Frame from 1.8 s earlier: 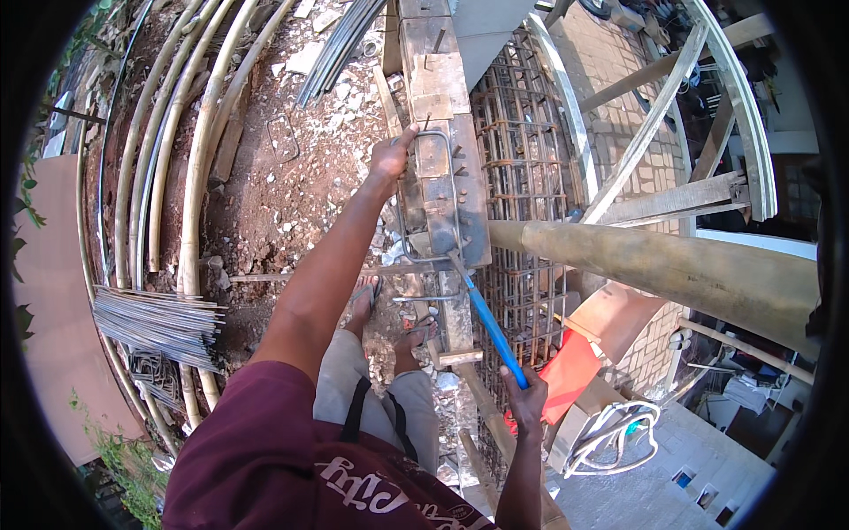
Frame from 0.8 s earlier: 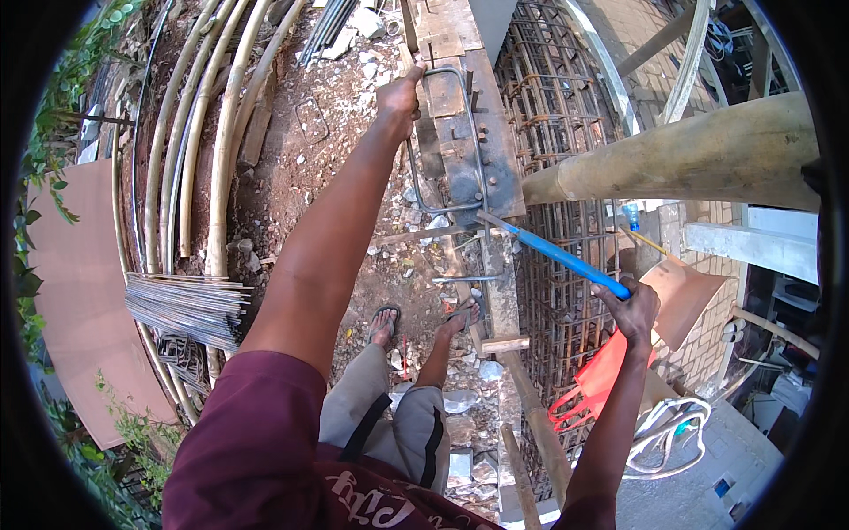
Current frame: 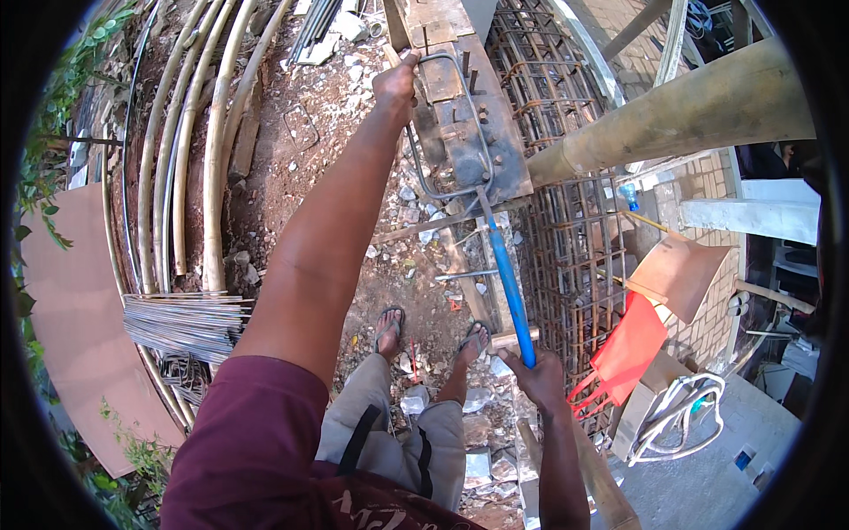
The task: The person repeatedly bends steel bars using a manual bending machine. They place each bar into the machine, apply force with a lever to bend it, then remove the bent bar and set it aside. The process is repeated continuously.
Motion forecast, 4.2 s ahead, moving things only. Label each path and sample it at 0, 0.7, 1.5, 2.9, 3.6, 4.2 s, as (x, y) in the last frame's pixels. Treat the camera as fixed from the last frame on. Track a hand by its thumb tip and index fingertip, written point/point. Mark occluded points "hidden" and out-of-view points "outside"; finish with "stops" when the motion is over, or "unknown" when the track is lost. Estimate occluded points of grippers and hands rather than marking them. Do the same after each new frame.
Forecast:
blue-handled bending lever: (508, 278) (414, 267) (519, 304) (566, 357) (583, 349) (558, 223)
steel bar: (448, 126) (421, 136) hidden (300, 106) stops
steel bar: hidden hidden hidden (486, 159) (496, 183) (490, 197)
left hand: (418, 55)/(413, 72) (409, 56)/(405, 74) (245, 18)/(239, 34) (524, 282)/(520, 262) (529, 297)/(518, 273) (523, 310)/(519, 311)
right hand: (502, 352)/(519, 375) (368, 311)/(369, 335) (473, 363)/(470, 380) (554, 416)/(559, 422) (556, 402)/(557, 410) (608, 255)/(618, 272)

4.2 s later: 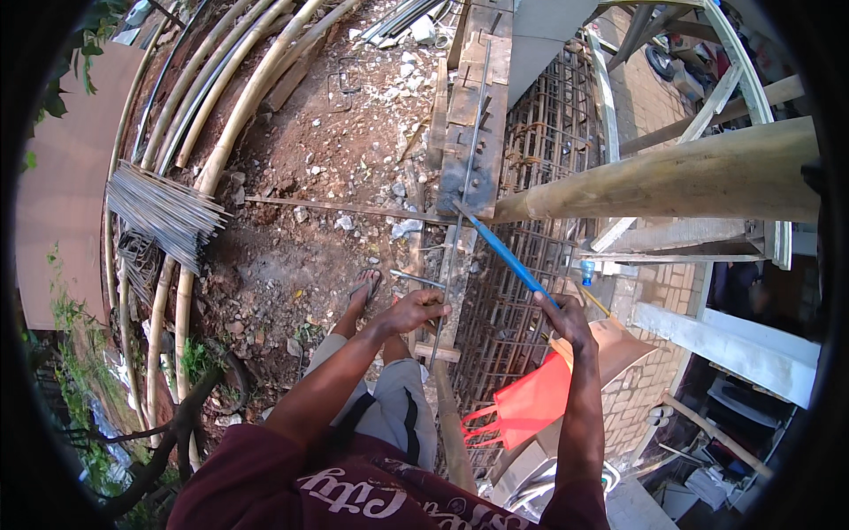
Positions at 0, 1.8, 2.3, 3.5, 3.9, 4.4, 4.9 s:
blue-handled bending lever: (507, 256) (428, 296) (402, 284) (500, 224) (490, 220) (481, 272) (509, 262)
steel bar: (462, 212) (460, 210) (464, 210) (447, 156) (452, 156) (458, 156) (457, 151)
left hand: (450, 310)/(447, 311) (335, 242)/(323, 243) (344, 197)/(335, 190) (380, 150)/(363, 155) (386, 143)/(365, 139) (383, 142)/(354, 142) (379, 137)/(354, 136)
right hand: (537, 296)/(542, 316) (394, 337)/(395, 356) (348, 303)/(343, 322) (462, 270)/(471, 265) (452, 267)/(457, 267) (473, 312)/(476, 318) (539, 296)/(545, 316)

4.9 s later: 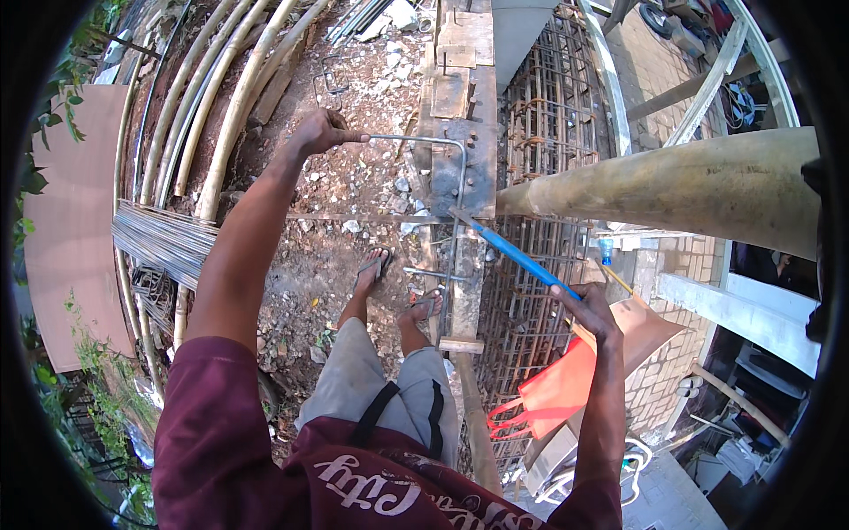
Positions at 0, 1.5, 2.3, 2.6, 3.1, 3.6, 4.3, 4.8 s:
blue-handled bending lever: (520, 257) (455, 286) (417, 288) (422, 294) (405, 293) (449, 296) (463, 319) (519, 270)
steel bar: (451, 143) (436, 150) (435, 158) (432, 157) (433, 161) (416, 165) (453, 152) (443, 148)
left hand: (364, 141)/(339, 144) (385, 243)/(374, 250) (385, 219)/(379, 181) (405, 195)/(410, 136) (400, 192)/(412, 140) (390, 196)/(393, 198) (438, 79)/(436, 101) (438, 70)/(427, 89)
right hand: (554, 292)/(563, 310) (441, 336)/(446, 353) (362, 325)/(361, 340) (363, 325)/(360, 340) (346, 316)/(343, 333) (396, 366)/(406, 384) (393, 375)/(396, 386) (549, 317)/(567, 334)

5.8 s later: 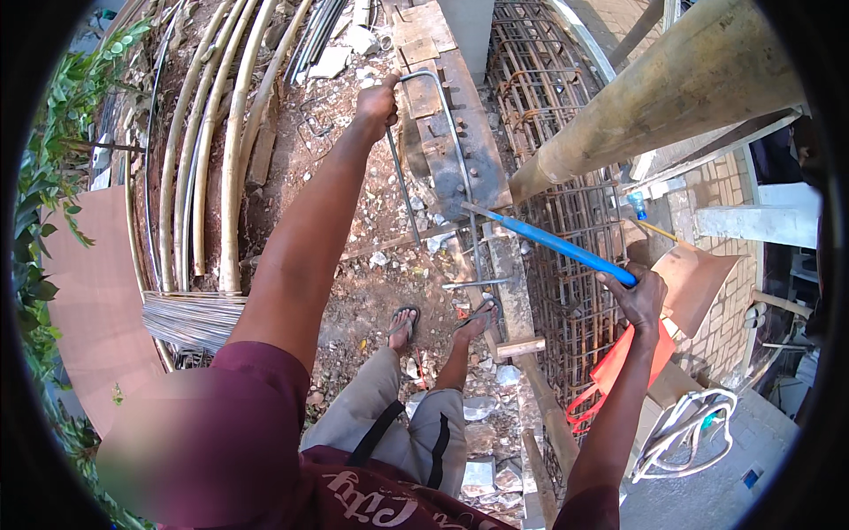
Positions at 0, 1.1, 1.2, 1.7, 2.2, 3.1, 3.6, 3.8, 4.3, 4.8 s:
blue-handled bending lever: (550, 241) (475, 289) (467, 294) (420, 284) (474, 275) (530, 138) (544, 266) (552, 263) (557, 240) (515, 275)
steel bar: (435, 156) (426, 156) (426, 158) (423, 148) (429, 144) (418, 190) (422, 186) (419, 180) stops
left hand: (400, 71)/(392, 92) (395, 68)/(388, 86) (394, 67)/(384, 88) (393, 69)/(386, 89) (387, 65)/(402, 75) (359, 167)/(359, 185) (360, 162)/(361, 173) (356, 158)/(348, 175) stops
right hand: (600, 278)/(626, 291) (476, 373)/(486, 389) (463, 376)/(470, 389) (385, 350)/(393, 372) (440, 355)/(450, 368) (489, 220)/(495, 212) (564, 332)/(567, 342) (593, 315)/(605, 329) (609, 279)/(629, 292) (535, 317)/(548, 339)

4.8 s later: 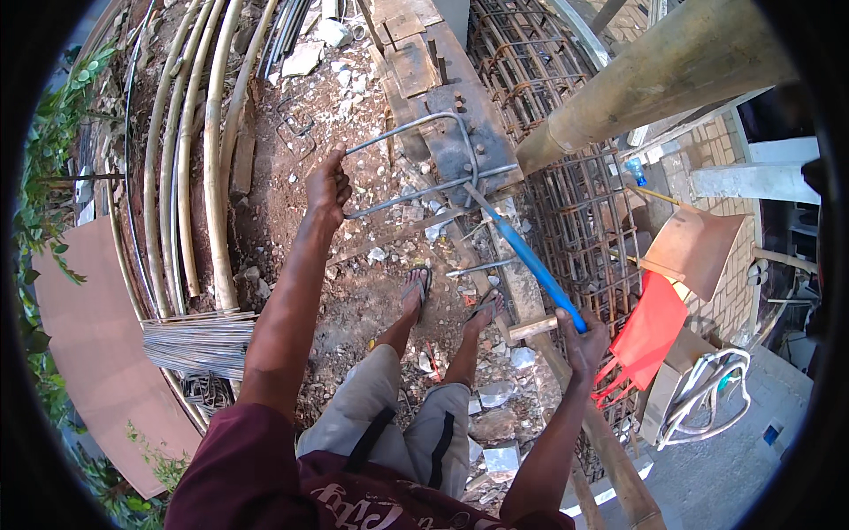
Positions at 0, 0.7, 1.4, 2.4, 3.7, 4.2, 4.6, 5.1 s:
blue-handled bending lever: (528, 256) (499, 273) (410, 267) (526, 331) (576, 218) (569, 219) (541, 252) (521, 271)
steel bar: (415, 164) (408, 163) (398, 169) (438, 118) (422, 128) (422, 127) (432, 124) (438, 119)
left hand: (339, 145)/(333, 168) (339, 149)/(333, 172) (333, 149)/(333, 173) (384, 66)/(363, 72) (389, 59)/(383, 74) (389, 58)/(380, 73) (394, 52)/(381, 66) (397, 55)/(385, 74)
right hand: (555, 297)/(569, 319) (513, 353)/(525, 366) (367, 321)/(372, 343) (480, 393)/(479, 413) (639, 245)/(658, 249) (626, 250)/(652, 255) (566, 289)/(590, 315) (529, 339)/(541, 361)

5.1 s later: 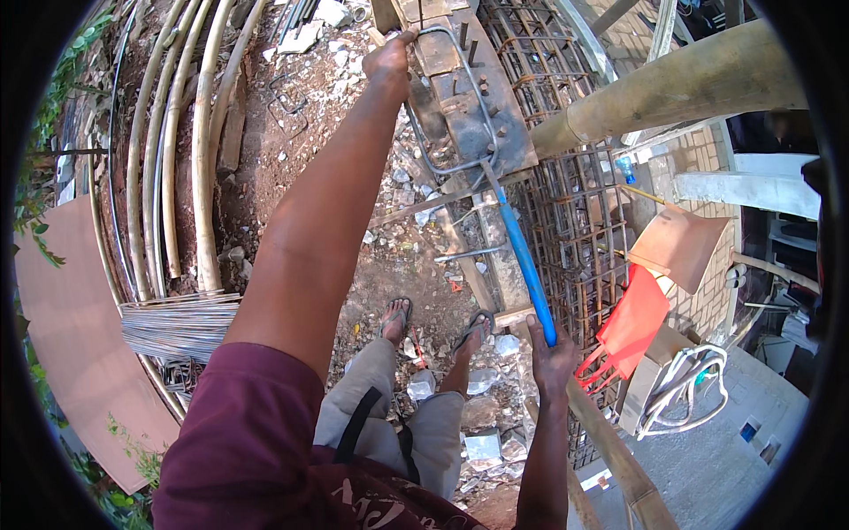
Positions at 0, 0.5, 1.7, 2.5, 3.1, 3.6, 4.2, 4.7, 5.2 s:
blue-handled bending lever: (523, 254) (470, 262) (524, 312) (506, 319) (538, 330) (570, 349) (588, 301) (579, 217) (571, 179)
steel bar: (448, 102) (407, 107) (278, 104) (275, 109) stops
steel bar: hidden hidden hidden outside (451, 51) (488, 124) (495, 129) (486, 145) (482, 153)
left hand: (415, 35)/(398, 53) (405, 28)/(384, 49) (203, 63)/(190, 100) outside/(298, 1) (518, 222)/(538, 252) (537, 261)/(544, 277) (543, 277)/(544, 280) (530, 285)/(528, 294) (523, 287)/(530, 299)
right hand: (531, 321)/(541, 343) (477, 338)/(477, 341) (491, 361)/(496, 382) (485, 386)/(494, 404) (529, 372)/(537, 385) (560, 388)/(566, 399) (566, 364)/(570, 375) (613, 267)/(616, 276) (626, 200)/(638, 203)

